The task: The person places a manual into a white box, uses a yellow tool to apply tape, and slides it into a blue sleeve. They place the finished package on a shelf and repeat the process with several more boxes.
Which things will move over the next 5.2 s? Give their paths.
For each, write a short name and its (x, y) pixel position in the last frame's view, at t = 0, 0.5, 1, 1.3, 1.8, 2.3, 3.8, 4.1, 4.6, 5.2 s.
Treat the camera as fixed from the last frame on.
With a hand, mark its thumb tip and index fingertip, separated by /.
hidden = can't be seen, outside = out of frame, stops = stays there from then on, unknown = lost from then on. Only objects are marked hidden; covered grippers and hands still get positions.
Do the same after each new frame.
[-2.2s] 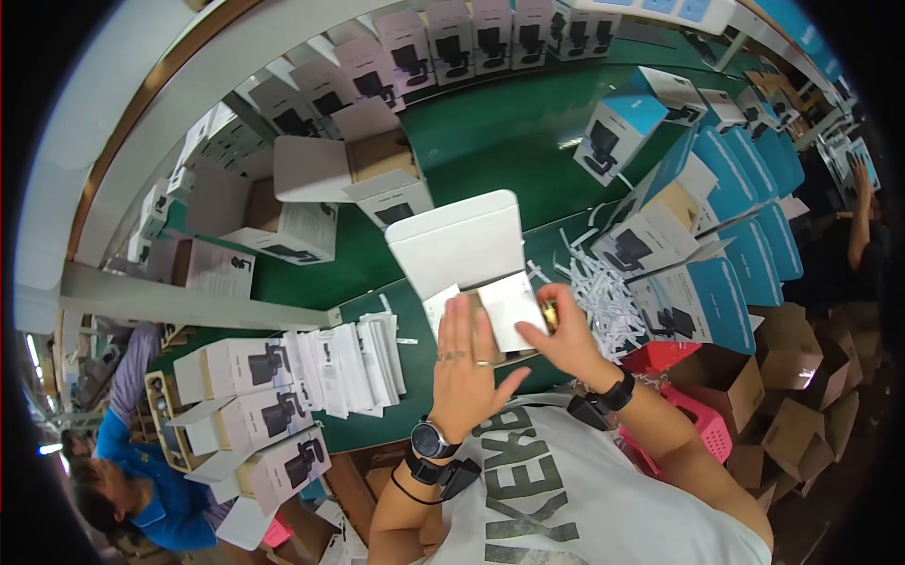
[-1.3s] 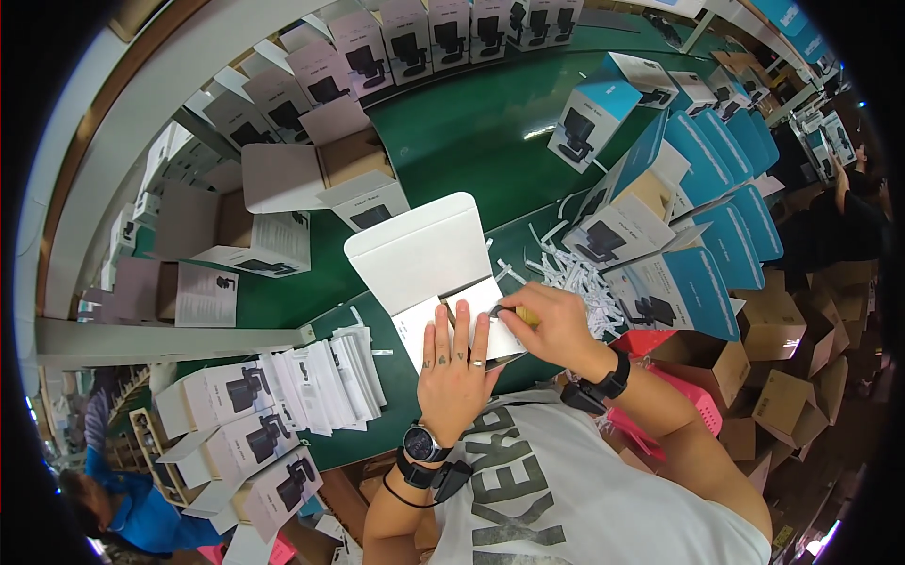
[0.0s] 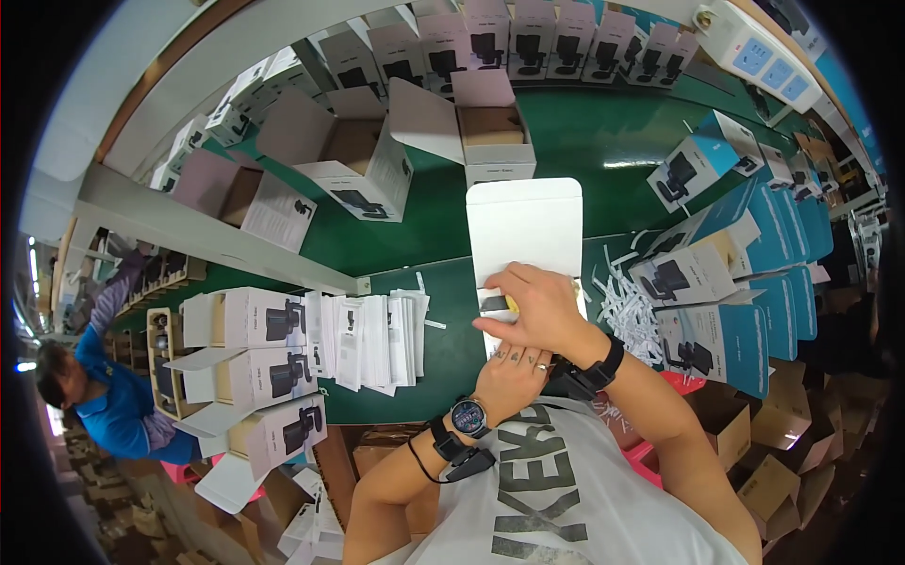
yellow utility knife: (503, 302) (645, 276) (627, 343) (532, 329) (617, 363) hidden hidden (597, 347) (633, 180) (585, 287)
white product box with blue lid: (529, 304) (541, 307) (539, 322) (531, 326) (535, 321) (529, 316) (566, 309) (537, 305) (390, 206) (408, 192)
white product box with blue lid: (495, 141) (495, 141) (495, 141) (495, 141) (495, 141) (495, 141) (495, 141) (495, 141) (495, 141) (583, 263)
left hand: (545, 374)/(547, 343) (559, 368)/(558, 319) (531, 365)/(534, 346) (519, 364)/(523, 347) (526, 364)/(520, 326) (512, 363)/(516, 335) (574, 361)/(589, 303) (554, 351)/(570, 288) (410, 227)/(391, 164) (330, 328)/(313, 311)
right hand: (491, 313)/(496, 300) (630, 273)/(632, 250) (608, 356)/(593, 332) (532, 335)/(524, 321) (583, 372)/(591, 332) (576, 360)/(586, 337) (590, 351)/(589, 336) (580, 340)/(583, 326) (625, 172)/(634, 151) (552, 280)/(560, 280)

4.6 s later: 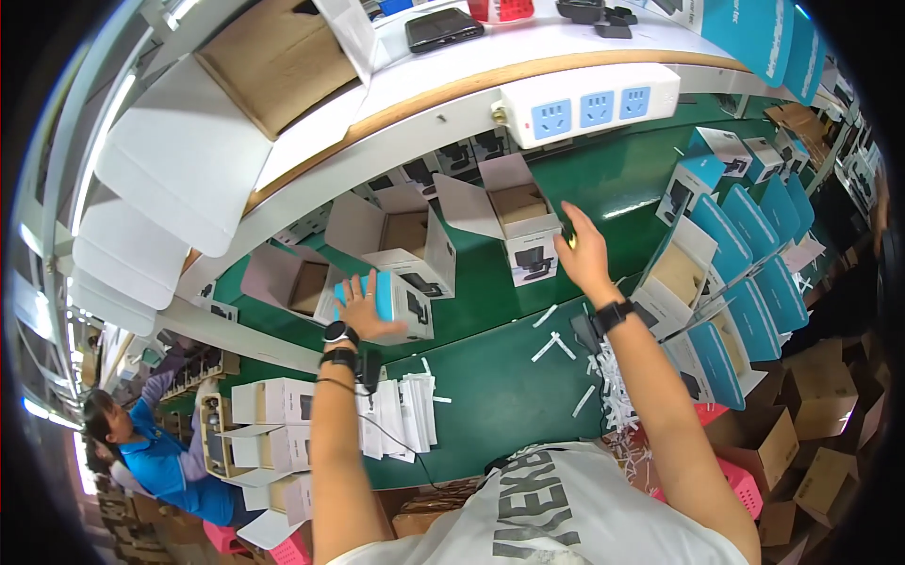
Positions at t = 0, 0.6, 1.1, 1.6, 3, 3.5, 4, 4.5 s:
yellow utility knife: (571, 240) (538, 347) (566, 431) (571, 436) (555, 325) (558, 350) (565, 341) (524, 352)
white product box with blue lid: (389, 305) (403, 291) stops
white product box with blue lid: (526, 233) (533, 323) (497, 359) (497, 359) (501, 359) (498, 359) (502, 361) (493, 359)
left hand: (402, 322)/(379, 273) (354, 410)/(338, 396) (342, 417)/(330, 402) (469, 389)/(421, 338) (531, 401)/(508, 354) (531, 400)/(508, 354) (531, 401)/(509, 356) (530, 401)/(512, 362)
right hand: (563, 235)/(565, 214) (508, 347)/(517, 345) (545, 421)/(536, 419) (553, 423)/(543, 428) (541, 333)/(548, 321) (549, 351)/(553, 339) (545, 351)/(552, 344) (522, 354)/(518, 342)

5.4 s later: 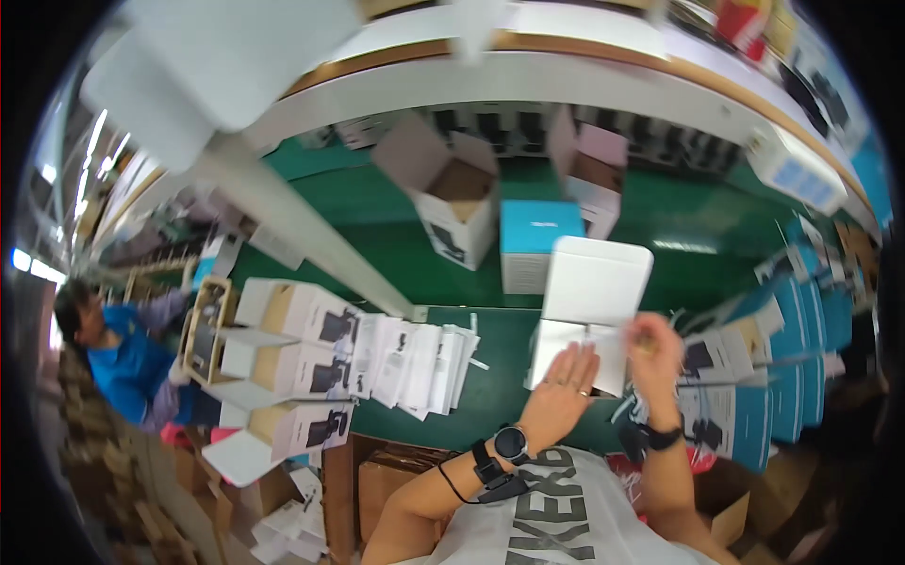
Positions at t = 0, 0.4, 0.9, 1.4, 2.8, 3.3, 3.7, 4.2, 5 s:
yellow utility knife: (646, 343) (639, 343) (657, 409) (638, 422) (611, 435) (613, 427) (620, 398) (679, 200) (576, 391)
white product box with blue lid: (580, 353) (577, 352) (598, 369) (597, 376) (594, 365) (589, 361) (588, 351) (434, 230) (475, 230)
white product box with blue lid: (591, 186) (591, 186) (591, 186) (591, 186) (591, 186) (591, 186) (591, 186) (652, 195) (595, 349)
left hand: (582, 395)/(585, 357) (579, 404)/(589, 358) (586, 408)/(586, 380) (549, 403)/(560, 368) (582, 417)/(618, 380) (579, 413)/(613, 370) (551, 390)/(580, 318) (453, 252)/(432, 211) (384, 346)/(368, 323)
right hand: (618, 342)/(627, 327) (644, 295)/(643, 275) (632, 423)/(628, 385) (614, 421)/(625, 388) (602, 423)/(616, 405) (596, 419)/(613, 403) (606, 387)/(617, 369) (676, 206)/(680, 198) (560, 383)/(563, 374)

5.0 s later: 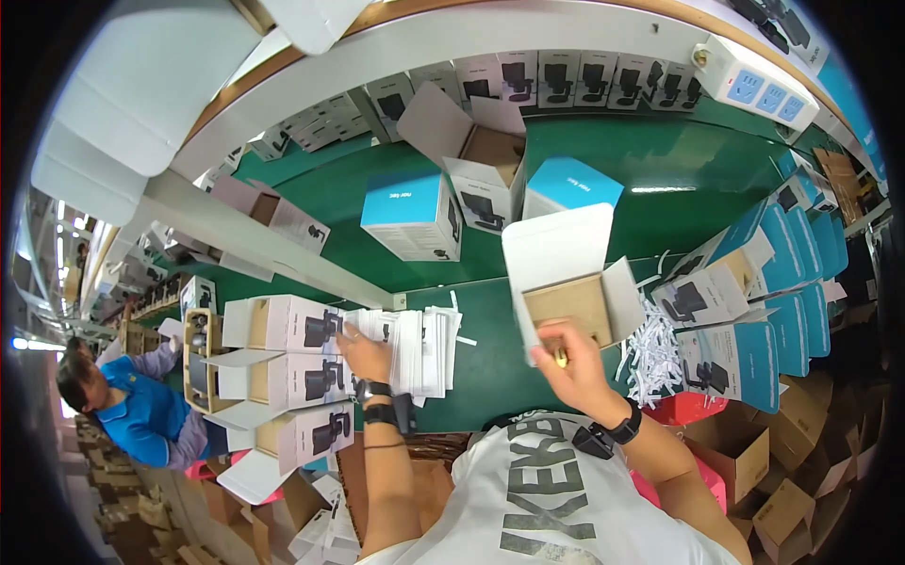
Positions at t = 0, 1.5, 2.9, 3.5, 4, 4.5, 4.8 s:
yellow utility knife: (560, 355) (609, 414) (609, 309) (608, 303) (612, 307) (629, 356) (574, 321)
white product box with blue lid: (571, 308) (544, 322) stops
white folded manual: (356, 328) (477, 373) hidden hidden hidden hidden hidden
left hand: (368, 344)/(347, 324) (446, 375)/(401, 348) (576, 373)/(565, 318) (576, 372)/(561, 328) (579, 370)/(562, 328) (575, 375)/(561, 331) (556, 376)/(560, 343)
right hand: (542, 350)/(543, 340) (597, 392)/(584, 396) (597, 305)/(603, 298) (598, 302)/(601, 295) (589, 321)/(599, 311) (618, 365)/(624, 352) (569, 321)/(569, 303)

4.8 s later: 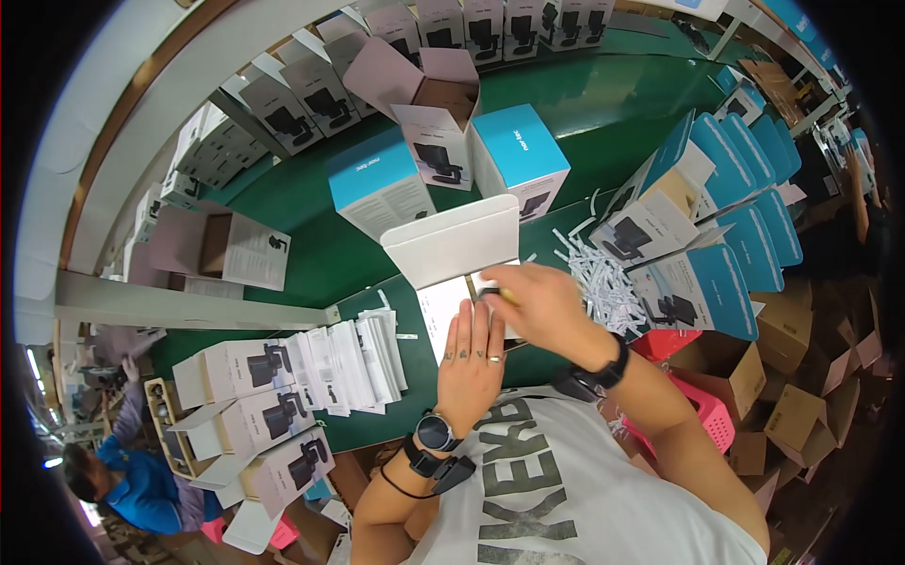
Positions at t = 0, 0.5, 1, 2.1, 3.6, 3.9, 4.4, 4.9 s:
yellow utility knife: (501, 294) (441, 309) (581, 249) hidden hidden hidden hidden hidden
white product box with blue lid: (519, 158) (519, 158) (519, 158) (519, 158) (519, 158) (574, 139) (626, 105) (626, 105)
white product box with blue lid: (471, 307) (482, 302) (483, 306) (474, 313) (453, 297) (347, 231) (333, 222) (342, 188)
white product box with blue lid: (438, 130) (438, 130) (438, 130) (438, 130) (438, 130) (438, 130) (483, 166) (519, 199)
left hand: (500, 353)/(495, 319) (498, 359)/(497, 328) (498, 353)/(499, 311) (457, 367)/(451, 339) (441, 338)/(434, 266) (349, 260)/(327, 198) (328, 211)/(282, 193) (350, 337)/(335, 325)
right hand: (495, 295)/(490, 275) (436, 315)/(433, 304) (572, 249)/(565, 221) (522, 346)/(526, 319) (536, 287)/(530, 267) (530, 200)/(537, 177) (518, 119)/(525, 105) (538, 260)/(537, 267)

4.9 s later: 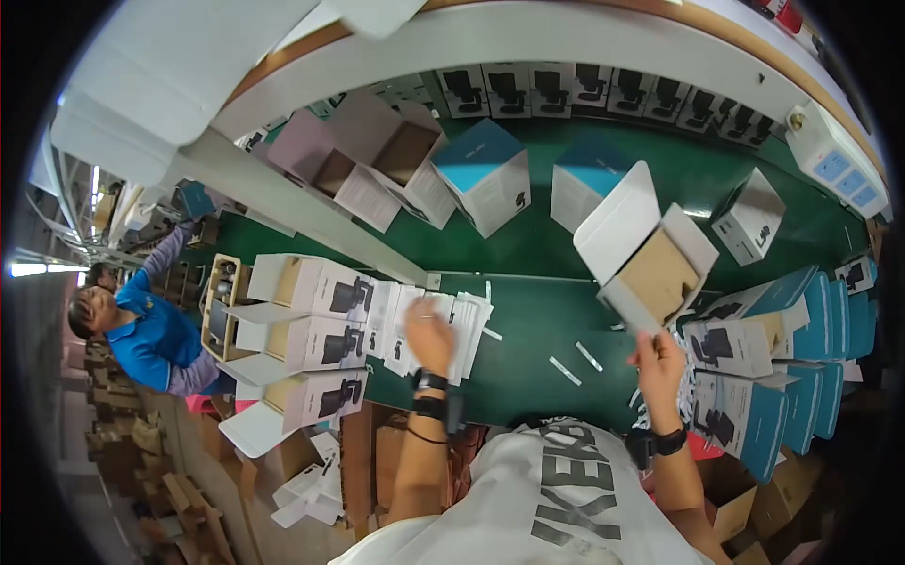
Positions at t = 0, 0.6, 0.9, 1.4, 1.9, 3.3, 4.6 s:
yellow utility knife: hidden (610, 448) (667, 382) (647, 401) (644, 376) (660, 368) (568, 343)
white product box with blue lid: (653, 275) (602, 346) (608, 344) (582, 367) (592, 360) stops
white folded manual: hidden (396, 326) (552, 388) hidden hidden hidden hidden
left hand: (442, 315)/(434, 298) (415, 335)/(397, 308) (564, 402)/(502, 316) (563, 400)/(537, 330) (596, 407)/(618, 358) (601, 405)/(615, 371) (586, 405)/(596, 384)
right hand: (641, 333)/(637, 337) (597, 442)/(592, 435) (648, 382)/(656, 367) (622, 400)/(637, 377) (630, 369)/(642, 354) (647, 366)/(654, 356) (569, 347)/(575, 333)

